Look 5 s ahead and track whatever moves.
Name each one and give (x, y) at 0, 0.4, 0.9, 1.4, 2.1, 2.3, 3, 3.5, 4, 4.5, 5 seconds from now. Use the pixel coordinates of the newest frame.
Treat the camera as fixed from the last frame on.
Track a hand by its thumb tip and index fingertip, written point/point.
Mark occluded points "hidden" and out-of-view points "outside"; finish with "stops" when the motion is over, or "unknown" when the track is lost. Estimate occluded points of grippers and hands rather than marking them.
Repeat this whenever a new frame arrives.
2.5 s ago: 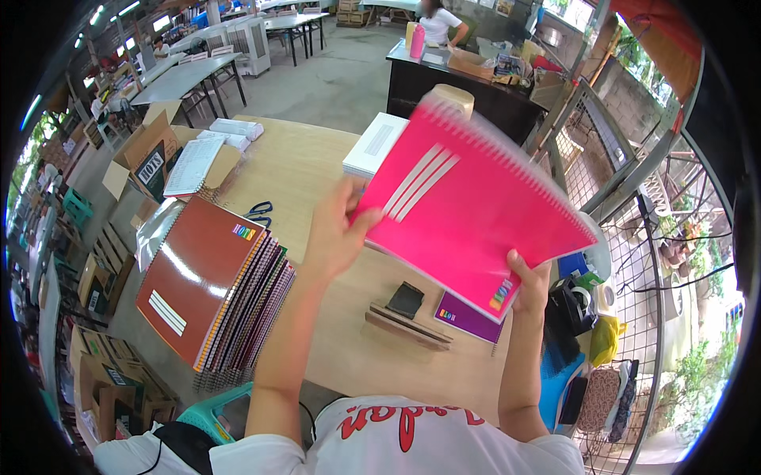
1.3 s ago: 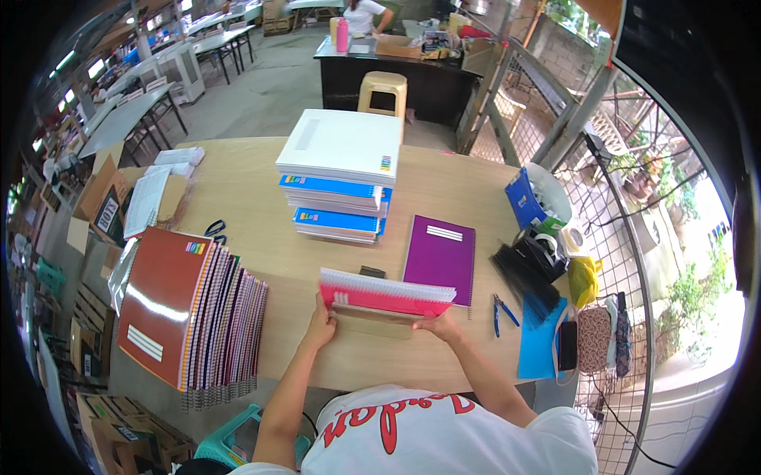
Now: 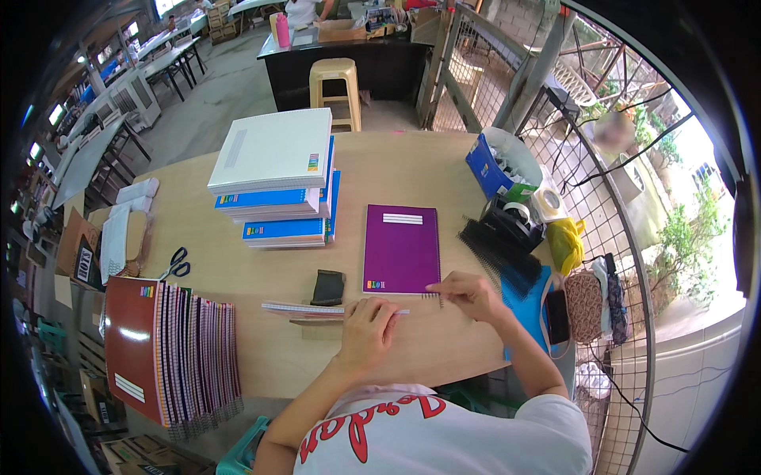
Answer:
black spiral coil: (441, 299) (418, 328) (413, 316) (413, 308) (415, 308) (407, 311) (432, 330) (426, 311) (428, 335) (417, 329) (406, 332)
dark green rubber pad: (328, 286) (328, 286) (328, 286) (328, 286) (328, 286) (328, 286) (324, 290) (413, 288) (404, 318) (386, 301) (370, 305)
left hand: (397, 319)/(395, 308) (388, 342)/(396, 335) (395, 318)/(397, 311) (396, 314)/(396, 308) (394, 317)/(394, 309) (396, 317)/(394, 311) (411, 330)/(407, 323) (389, 324)/(381, 315) (380, 335)/(379, 320) (391, 332)/(373, 301) (352, 328)/(328, 310)
right hand: (445, 294)/(434, 288) (421, 329)/(413, 325) (420, 317)/(415, 314) (418, 315)/(415, 308) (416, 314)/(411, 302) (412, 312)/(408, 302) (333, 305)/(318, 282) (422, 304)/(407, 291) (420, 328)/(397, 320) (396, 324)/(382, 309) (379, 308)/(372, 290)

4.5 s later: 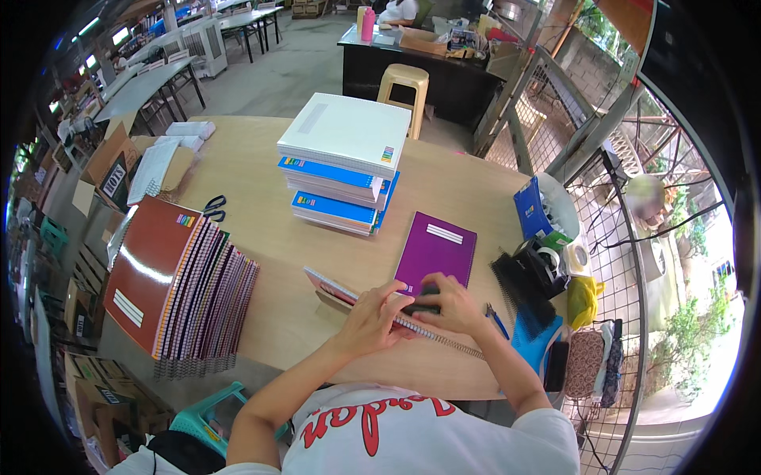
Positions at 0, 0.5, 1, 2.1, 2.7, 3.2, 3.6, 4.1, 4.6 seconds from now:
pink notebook: (352, 300) (362, 314) (364, 312) (369, 311) (359, 308) (363, 311) (369, 310) stops
black spiral coil: (438, 337) (426, 338) (416, 329) (398, 320) (381, 316) (379, 312) (381, 307) (380, 307) (390, 302)
dark green rubber pad: (424, 300) (408, 300) (396, 299) (365, 282) (340, 273) (383, 249) stops
blue-handled pliers: (495, 318) (495, 318) (495, 318) (495, 318) (495, 318) (498, 335) (485, 317) (277, 278) (320, 275)
left hand: (412, 333)/(411, 298) (376, 320)/(360, 296) (378, 315)/(361, 281) (352, 302)/(319, 257) (322, 286)/(306, 258) (324, 283)/(319, 276) (326, 278)/(323, 262) (331, 274)/(325, 250) (332, 274)/(315, 245)
right hand: (421, 327)/(410, 310) (407, 309)/(405, 290) (408, 304)/(386, 296) (360, 280)/(354, 270) (342, 273)/(335, 273) (476, 312)/(497, 301) (485, 319)/(495, 304) (337, 256)/(325, 250) (350, 277)/(356, 260)

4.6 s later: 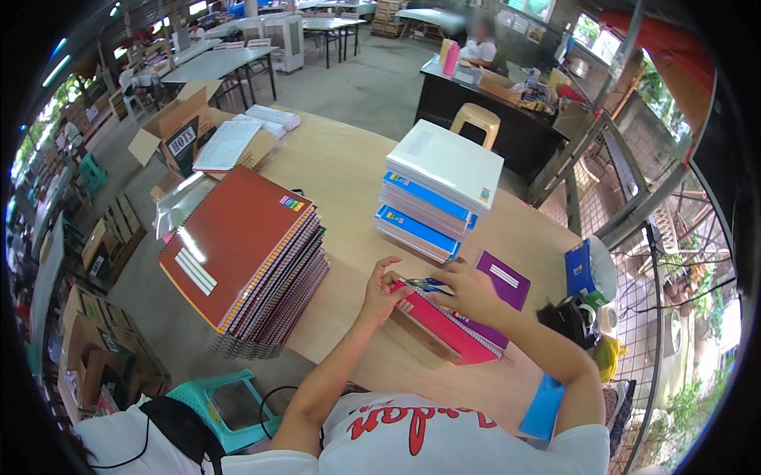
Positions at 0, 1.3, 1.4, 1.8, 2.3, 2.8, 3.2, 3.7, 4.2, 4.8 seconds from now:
pink notebook: (444, 327) (311, 190) (269, 183) (241, 239) (235, 238) stops
white notebook: (445, 163) (445, 163) (445, 163) (445, 163) (445, 163) (442, 163) (432, 159) (450, 161) (494, 139) (379, 275)
black spiral coil: (459, 323) (375, 250) (329, 234) (272, 269) (267, 263) stops
blue-handled pliers: (426, 286) hidden hidden (496, 334) stops
wooden slotted stand: (422, 341) (422, 341) (422, 341) (422, 341) (422, 341) (417, 320) (417, 318) (431, 322) stops
left hand: (412, 289)/(399, 259) (209, 204)/(211, 178) (190, 197)/(193, 171) (180, 237)/(179, 223) (182, 268)/(168, 226) (402, 154)/(384, 148) (390, 151)/(380, 139) (399, 142)/(397, 129) (429, 139)/(419, 122) (345, 280)/(343, 263)
right hand: (433, 294)/(438, 280) (388, 102)/(401, 78) (364, 106)/(375, 85) (298, 203)/(309, 190) (355, 247)/(364, 218) (436, 332)/(427, 313) (432, 336)/(427, 311) (480, 262)/(491, 236) (528, 209)/(544, 191) (420, 295)/(422, 288)

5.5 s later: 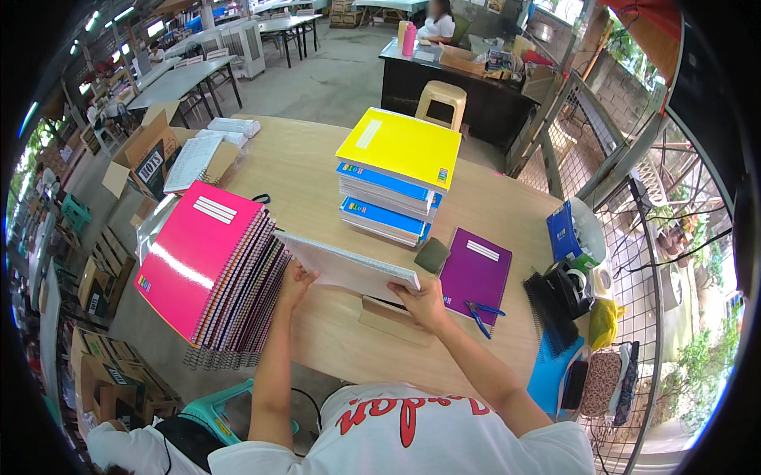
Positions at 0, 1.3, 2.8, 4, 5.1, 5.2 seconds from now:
white notebook: (350, 267) (399, 295) (393, 308) (397, 300) stops
black spiral coil: hidden hidden (512, 324) (487, 340) stops
dark green rubber pad: (432, 255) (432, 255) (432, 255) (432, 254) (475, 320) (475, 308)
left hand: (319, 274)/(315, 257) (453, 322)/(461, 306) (447, 338)/(451, 336) (467, 337)/(463, 328) (445, 330)/(451, 307) (447, 329)/(451, 300)
right hand: (391, 286)/(393, 278) (525, 310)/(531, 307) (464, 344)/(462, 335) (438, 278)/(443, 245) (489, 330)/(466, 313) (484, 319)/(465, 303)

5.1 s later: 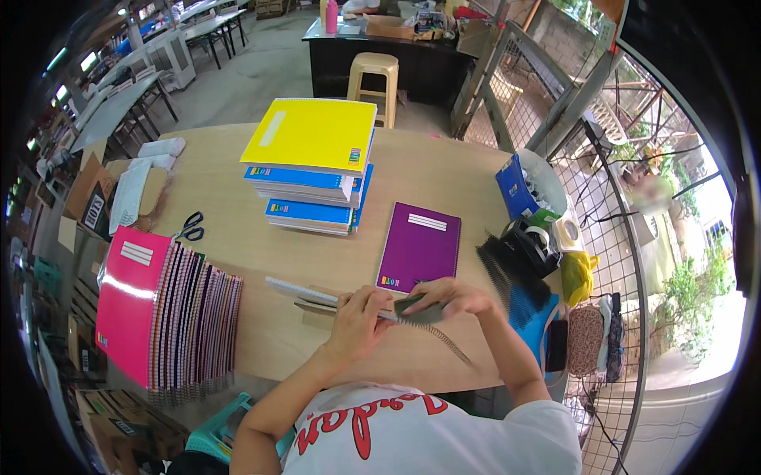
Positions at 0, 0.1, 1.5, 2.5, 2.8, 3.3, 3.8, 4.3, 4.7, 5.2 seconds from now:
white notebook: (329, 298) (330, 300) (338, 307) (338, 304) (335, 301) (343, 302) (354, 309) (357, 305) (357, 305) (348, 306)
black spiral coil: (438, 332) (436, 330) (399, 315) (365, 317) (338, 308) (331, 302) (352, 312) (354, 306) (345, 310) (342, 311)
dark green rubber pad: (419, 309) (418, 295) (366, 282) (333, 287) (310, 267) (303, 271) (328, 280) stops
blue-handled pliers: (435, 299) (435, 299) (435, 299) (435, 299) (435, 299) (435, 299) (432, 291) (295, 283) (273, 276) (421, 245)
left hand: (390, 323)/(388, 300) (391, 323)/(385, 294) (355, 312)/(334, 282) (324, 299)/(290, 277) (325, 298)/(283, 271) (290, 292)/(267, 267) (300, 295)/(294, 288) (299, 293)/(293, 285) (302, 291)/(296, 283) (297, 291)/(270, 272)
right hand: (435, 320)/(407, 303) (428, 307)/(406, 291) (379, 296)/(367, 275) (337, 291)/(323, 272) (319, 278)/(306, 268) (307, 275)/(296, 267) (422, 296)/(437, 271) (324, 273)/(309, 256) (302, 284)/(288, 278) (420, 260)/(428, 241)

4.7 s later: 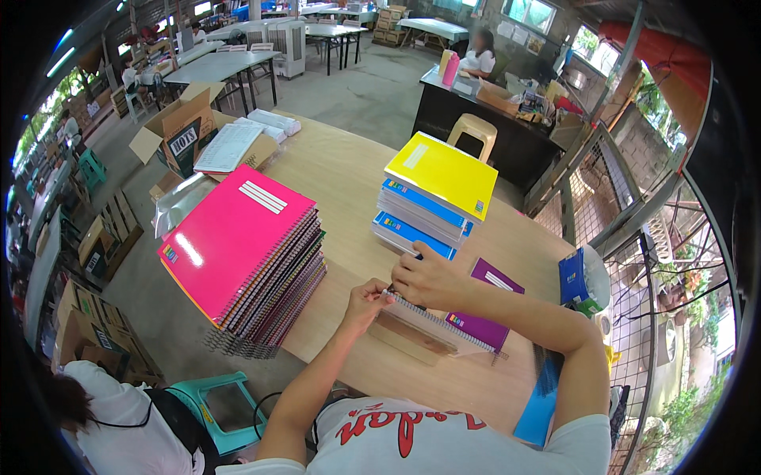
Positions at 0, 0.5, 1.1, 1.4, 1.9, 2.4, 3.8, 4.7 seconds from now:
white notebook: (433, 328) (432, 324) (240, 179) (232, 234) (241, 231) stops
black spiral coil: (442, 323) (443, 322) (178, 124) (195, 193) (224, 183) stops
blue-handled pliers: (404, 273) (499, 296) (490, 334) stops
wooden slotted stand: (416, 340) (416, 340) (416, 340) (416, 340) (416, 340) (415, 321) (429, 318) (429, 317)
left hand: (394, 298)/(391, 290) (397, 296)/(384, 271) (166, 151)/(174, 137) (178, 209)/(183, 199) (228, 209)/(223, 176) (394, 166)/(375, 159) (461, 217)/(473, 218) (461, 217)/(474, 217)
right hand: (411, 290)/(402, 281) (491, 309)/(501, 296) (484, 340)/(496, 328) (485, 340)/(496, 328) (474, 343)/(489, 322) (434, 337)/(440, 322) (447, 333)/(454, 314) (451, 338)/(457, 318)

